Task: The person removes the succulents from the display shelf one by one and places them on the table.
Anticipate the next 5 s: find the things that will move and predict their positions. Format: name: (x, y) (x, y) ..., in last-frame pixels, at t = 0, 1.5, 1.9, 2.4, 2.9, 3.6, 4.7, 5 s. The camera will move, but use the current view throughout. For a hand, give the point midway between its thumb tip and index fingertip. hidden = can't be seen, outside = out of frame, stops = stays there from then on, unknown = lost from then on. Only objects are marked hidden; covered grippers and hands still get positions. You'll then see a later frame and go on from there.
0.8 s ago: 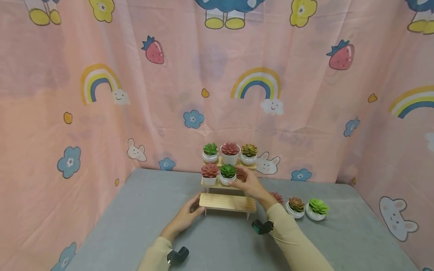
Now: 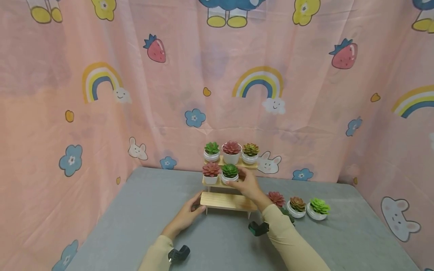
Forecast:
green succulent in round white pot: (230, 174) (264, 186) (280, 189) (299, 198) (306, 210) (308, 224) (305, 228) (306, 228)
right hand: (236, 174) (269, 184) (286, 188) (303, 196) (311, 207) (315, 221) (312, 224) (312, 225)

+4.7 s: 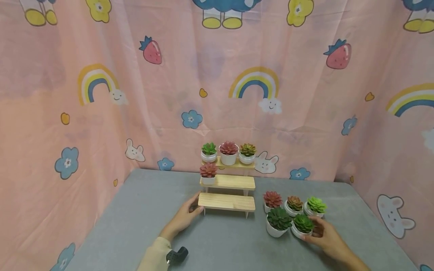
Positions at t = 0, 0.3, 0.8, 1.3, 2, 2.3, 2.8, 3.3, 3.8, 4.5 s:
right hand: (309, 223) (310, 223) (310, 223) (310, 223) (308, 205) (298, 201) (277, 195) (260, 190) (245, 180) (226, 172)

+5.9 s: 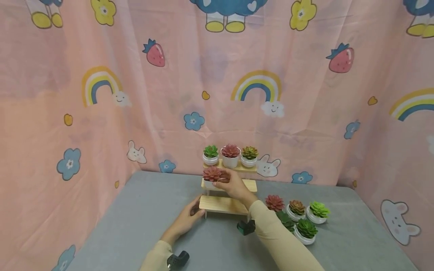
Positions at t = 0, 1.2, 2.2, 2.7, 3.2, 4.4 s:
red succulent in square white pot: (212, 178) (228, 190) (266, 203) (290, 209) (314, 211) (335, 229)
right hand: (220, 176) (236, 188) (272, 201) (299, 206) (324, 209) (340, 224)

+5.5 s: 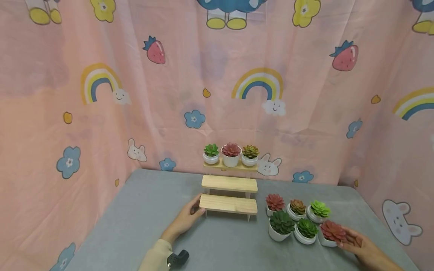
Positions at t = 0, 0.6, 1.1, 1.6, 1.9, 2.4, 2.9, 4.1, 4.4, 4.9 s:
right hand: (342, 231) (344, 228) (354, 213) (343, 197) (330, 190) (310, 180) (293, 171) (266, 156) (261, 151) (256, 151)

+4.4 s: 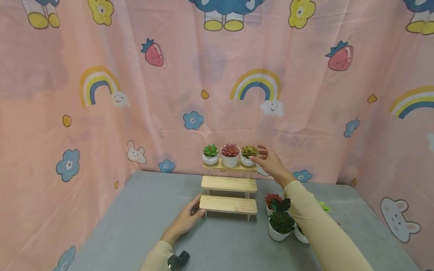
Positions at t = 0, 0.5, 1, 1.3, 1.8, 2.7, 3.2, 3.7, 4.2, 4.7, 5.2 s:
yellow-green succulent in round white pot: (249, 156) (250, 155) (251, 157) (254, 159) (256, 163) (264, 183) (279, 205) (287, 224) (290, 242) (288, 251) (287, 254)
right hand: (260, 151) (254, 152) (255, 157) (258, 157) (262, 162) (269, 182) (282, 201) (292, 218) (296, 237) (295, 247) (291, 249)

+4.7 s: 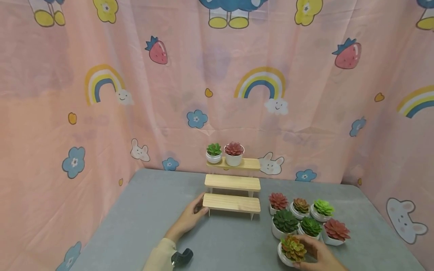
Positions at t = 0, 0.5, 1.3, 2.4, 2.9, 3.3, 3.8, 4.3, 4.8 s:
right hand: (298, 246) (295, 248) (301, 241) (276, 189) (263, 172) (253, 158) (244, 151) stops

